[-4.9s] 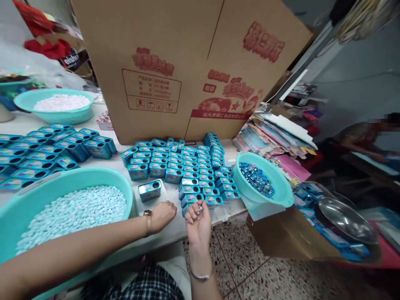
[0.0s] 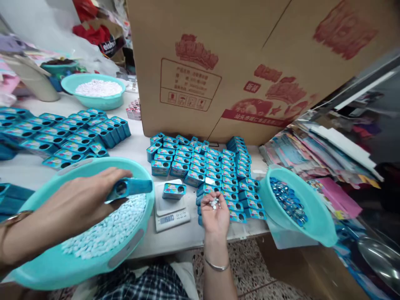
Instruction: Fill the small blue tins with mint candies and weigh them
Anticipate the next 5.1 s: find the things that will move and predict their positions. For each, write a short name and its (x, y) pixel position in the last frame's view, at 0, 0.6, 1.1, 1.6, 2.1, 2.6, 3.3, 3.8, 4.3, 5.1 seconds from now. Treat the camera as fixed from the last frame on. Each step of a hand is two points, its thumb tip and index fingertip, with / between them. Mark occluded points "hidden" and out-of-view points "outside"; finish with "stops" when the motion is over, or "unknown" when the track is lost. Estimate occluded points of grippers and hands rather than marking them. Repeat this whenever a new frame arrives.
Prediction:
small blue tin: (174, 191) (174, 191) (152, 146) (144, 149) stops
small blue tin: (130, 188) (116, 192) (107, 194) (107, 194) (125, 177) (170, 189) (170, 189) (171, 191) (162, 179) (92, 201)
handful of mint candies: (214, 203) (204, 191) (218, 200) (215, 200) (213, 204) (221, 205) (206, 191) (200, 194) (170, 176) (111, 197)
left hand: (127, 197)/(135, 179) (142, 197)/(145, 170) (149, 153)/(151, 142) (141, 148)/(138, 140) (127, 186)/(131, 173) (169, 191)/(161, 155) (136, 198)/(133, 170) (168, 198)/(172, 187) (148, 180)/(168, 172) (73, 202)/(100, 194)
right hand: (219, 193)/(219, 195) (209, 181)/(209, 183) (222, 191)/(223, 193) (218, 192)/(221, 192) (217, 194)/(218, 196) (227, 195)/(226, 197) (211, 184)/(210, 183) (205, 185)/(206, 185) (174, 165)/(171, 167) (113, 182)/(114, 184)

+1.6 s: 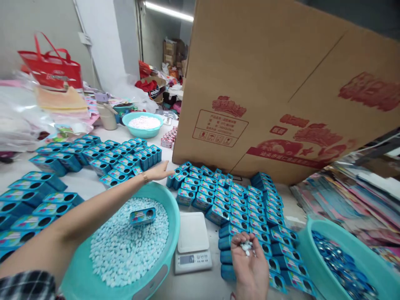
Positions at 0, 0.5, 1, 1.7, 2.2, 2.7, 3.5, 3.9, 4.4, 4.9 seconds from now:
small blue tin: (143, 217) (165, 205) (199, 223) (199, 223) (199, 226) (199, 213) (139, 224) (137, 219) (171, 205) (203, 224)
handful of mint candies: (247, 247) (245, 252) (256, 257) (236, 233) (230, 235) (201, 210) (149, 221) (146, 223) (195, 216) (258, 249)
left hand: (176, 176)/(172, 168) (168, 215)/(171, 202) (201, 226)/(197, 188) (169, 227)/(169, 197) (196, 233)/(200, 221) (187, 213)/(204, 206) (127, 221)/(144, 217) (124, 224)/(139, 219) (171, 214)/(172, 196) (201, 230)/(202, 208)
right hand: (251, 238)/(254, 239) (251, 241)/(251, 243) (263, 245)/(261, 247) (241, 226)/(240, 225) (234, 226)/(236, 227) (206, 199)/(203, 201) (152, 207)/(152, 209) (151, 210)/(152, 210) (201, 205)/(201, 205) (262, 236)/(263, 235)

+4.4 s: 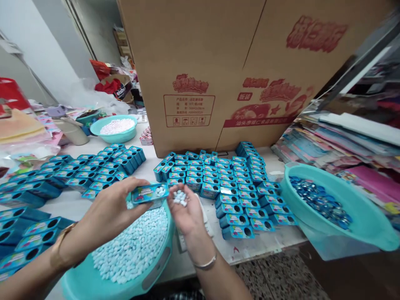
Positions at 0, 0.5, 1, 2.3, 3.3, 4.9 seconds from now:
small blue tin: (149, 194) (191, 202) (187, 199) (136, 200) (137, 215) (158, 164)
handful of mint candies: (180, 197) (243, 206) (232, 202) (174, 204) (158, 215) (223, 200)
left hand: (152, 202)/(151, 186) (192, 208)/(188, 189) (140, 200)/(131, 182) (137, 206)/(144, 189) (127, 219)/(138, 211) unknown
right hand: (184, 186)/(184, 187) (245, 195)/(245, 194) (233, 191)/(234, 190) (177, 191)/(175, 191) (160, 200)/(159, 200) (221, 190)/(221, 187)

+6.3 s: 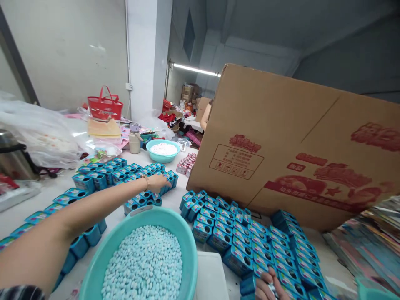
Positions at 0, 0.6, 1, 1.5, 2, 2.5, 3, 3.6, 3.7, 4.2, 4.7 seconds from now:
small blue tin: hidden (174, 193) (223, 268) (219, 272) (219, 272) (225, 273) (167, 232) (165, 252) (166, 246) (169, 244) (223, 261)
handful of mint candies: hidden outside outside outside (267, 293) (262, 296) (191, 264) (174, 253) (174, 248) (179, 251) outside
left hand: (169, 190)/(171, 185) (176, 193)/(173, 190) (224, 274)/(217, 265) (194, 260)/(194, 220) (189, 273)/(194, 237) (220, 277)/(225, 267) (168, 240)/(171, 224) (149, 251)/(166, 246) (151, 249)/(165, 244) (160, 246)/(170, 239) (222, 270)/(223, 253)

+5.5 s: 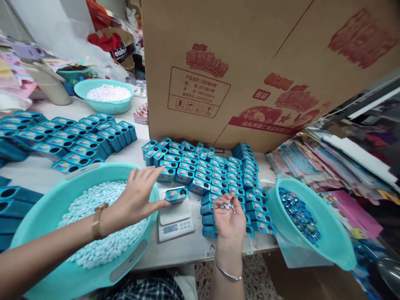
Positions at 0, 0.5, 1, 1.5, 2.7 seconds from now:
handful of mint candies: (227, 206) (223, 204) (201, 194) (208, 199) (202, 195)
left hand: (168, 201)/(166, 169) (188, 213)/(190, 182) (197, 194)/(199, 193) (194, 188)/(193, 191) (199, 201)/(197, 199)
right hand: (234, 196)/(234, 196) (228, 194)/(229, 193) (206, 186)/(206, 186) (214, 192)/(215, 191) (207, 188)/(207, 187)

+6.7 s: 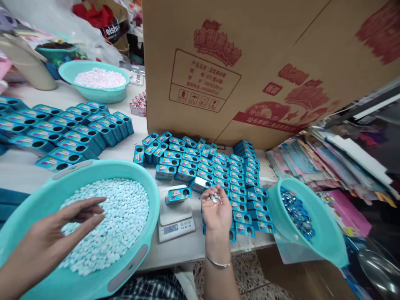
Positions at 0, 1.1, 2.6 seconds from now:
small blue tin: (178, 196) (90, 212) (78, 215)
handful of mint candies: (215, 198) (113, 211) (136, 208)
left hand: (109, 215)/(112, 195) (55, 226)/(82, 215) (71, 229)/(88, 202)
right hand: (220, 188)/(220, 188) (121, 197)/(118, 197) (144, 191)/(140, 190)

